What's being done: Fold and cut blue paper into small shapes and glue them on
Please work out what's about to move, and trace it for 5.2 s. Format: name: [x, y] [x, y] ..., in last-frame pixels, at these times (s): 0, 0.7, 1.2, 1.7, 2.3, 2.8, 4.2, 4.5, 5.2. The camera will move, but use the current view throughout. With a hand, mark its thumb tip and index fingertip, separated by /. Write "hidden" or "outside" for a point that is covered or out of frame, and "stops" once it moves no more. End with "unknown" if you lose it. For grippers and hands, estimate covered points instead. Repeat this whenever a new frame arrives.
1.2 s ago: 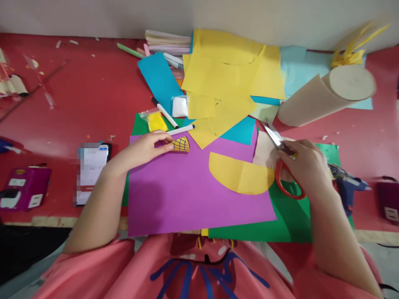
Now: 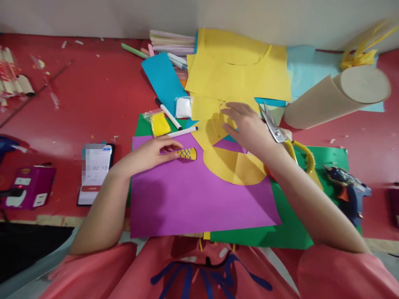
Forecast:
blue paper strip: [164, 80] [154, 65] [221, 134] [231, 153] [216, 169] [226, 182] [237, 171] [239, 166] [243, 163]
yellow paper cone with grid pattern: [187, 154] [184, 161] [184, 161] [185, 174] [167, 144] stops
yellow paper semicircle: [234, 166] [236, 166] [218, 154] stops
left hand: [182, 153]/[182, 149] [131, 47]/[130, 50] [209, 144]/[209, 140] [182, 169]/[201, 164] [160, 148]/[167, 131] [210, 200]/[222, 180] [206, 189]/[206, 187] [207, 188]/[207, 189] [219, 187]/[228, 182]
right hand: [225, 125]/[218, 114] [193, 189]/[183, 171] [240, 158]/[227, 149] [238, 161]/[238, 152] [230, 174]/[224, 157] [244, 167]/[226, 163] [267, 174]/[265, 150] [251, 177]/[234, 172] [223, 178]/[224, 183]

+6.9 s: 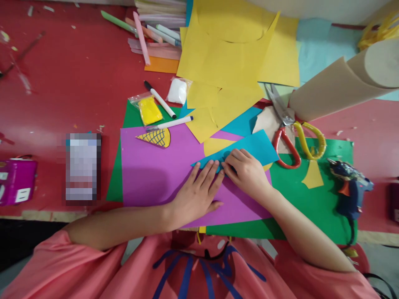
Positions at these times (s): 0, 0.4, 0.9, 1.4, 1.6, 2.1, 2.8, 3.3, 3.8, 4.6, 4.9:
right hand: [223, 162]/[226, 168] [224, 162]/[227, 168] [224, 162]/[226, 169] [224, 161]/[227, 169] [224, 161]/[227, 168] [224, 161]/[227, 168] [224, 161]/[227, 168] [224, 161]/[227, 168] [227, 171]/[230, 171] [239, 187]/[225, 179] [248, 191]/[234, 183]

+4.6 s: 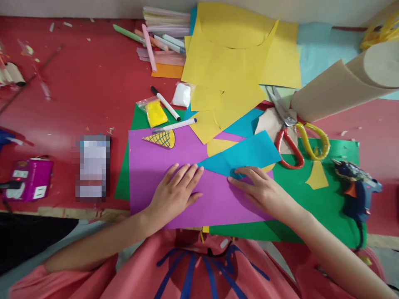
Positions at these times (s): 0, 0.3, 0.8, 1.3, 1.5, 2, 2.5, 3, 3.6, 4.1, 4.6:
blue paper strip: [243, 156] [243, 157] [244, 155] [243, 167] [235, 190] [219, 173] [218, 182] stops
left hand: [199, 188]/[202, 169] [198, 188]/[201, 168] [200, 184]/[207, 169] [210, 176]/[213, 156] [212, 166]/[210, 138] [216, 158]/[212, 154] [215, 165]/[219, 162] [209, 170]/[226, 168] [218, 170]/[219, 162] [218, 169]/[219, 162] [216, 166]/[218, 160]
right hand: [242, 187]/[228, 179] [250, 191]/[237, 183] [229, 180]/[229, 170] [237, 178]/[233, 182] [252, 166]/[248, 175] [229, 161]/[228, 159] [232, 164]/[223, 161] [227, 168]/[224, 164] [226, 169]/[224, 165] [227, 167]/[224, 165] [229, 165]/[225, 163]

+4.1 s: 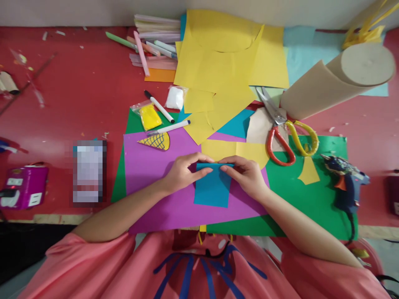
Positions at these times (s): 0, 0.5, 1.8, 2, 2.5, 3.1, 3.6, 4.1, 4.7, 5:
left hand: [211, 169]/[213, 162] [210, 165]/[211, 160] [211, 164]/[214, 161] [211, 163]/[214, 161] [211, 162]/[215, 161] [211, 161]/[214, 164] [210, 160]/[210, 164] [212, 165]/[212, 165] [211, 168]/[211, 169] [212, 169]/[212, 171]

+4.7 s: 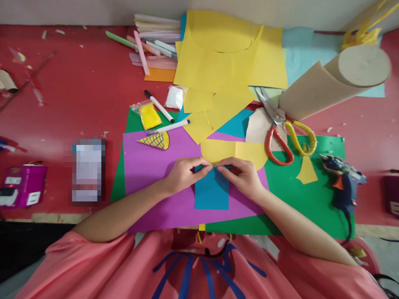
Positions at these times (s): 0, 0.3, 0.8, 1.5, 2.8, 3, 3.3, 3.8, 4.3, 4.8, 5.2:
blue paper strip: [212, 188] [213, 189] [211, 184] [214, 180] [210, 179] [208, 175] [210, 178] [211, 181] [212, 182] [207, 170] [216, 167]
left hand: [210, 167]/[211, 169] [211, 168]/[211, 170] [209, 162]/[209, 164] [204, 157]/[201, 164] [203, 156]/[198, 165] [200, 153]/[195, 161] [203, 155]/[194, 166] [206, 158]/[193, 170] [208, 161]/[190, 171] [206, 159]/[201, 146] [207, 166]/[202, 161]
right hand: [217, 167]/[214, 168] [216, 168]/[212, 169] [219, 163]/[218, 164] [224, 160]/[225, 162] [232, 157]/[234, 161] [236, 153]/[237, 156] [226, 166]/[220, 157] [222, 171]/[214, 160] [225, 170]/[214, 163] [224, 163]/[217, 157] [229, 157]/[233, 137]

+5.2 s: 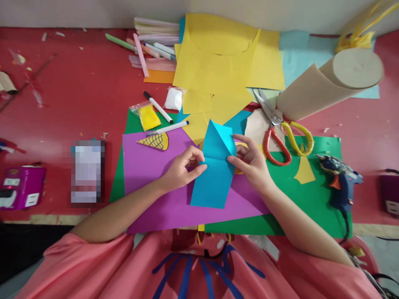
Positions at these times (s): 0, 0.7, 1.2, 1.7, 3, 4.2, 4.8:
blue paper strip: [214, 167] [209, 170] [207, 169] [202, 163] [201, 170] stops
scissors with red and yellow handles: [279, 125] [279, 125] [280, 127] [296, 175] [292, 180] [284, 179] [281, 175]
left hand: [206, 166]/[201, 162] [205, 163]/[211, 150] [203, 163]/[209, 149] [197, 159]/[202, 143] [195, 165]/[204, 149] [197, 167]/[208, 152] [198, 167]/[208, 149]
right hand: [227, 157]/[232, 137] [260, 147]/[256, 136] [270, 140]/[280, 117] [286, 180]/[286, 165] [275, 187]/[272, 174] [271, 184]/[265, 173] [270, 182]/[266, 167]

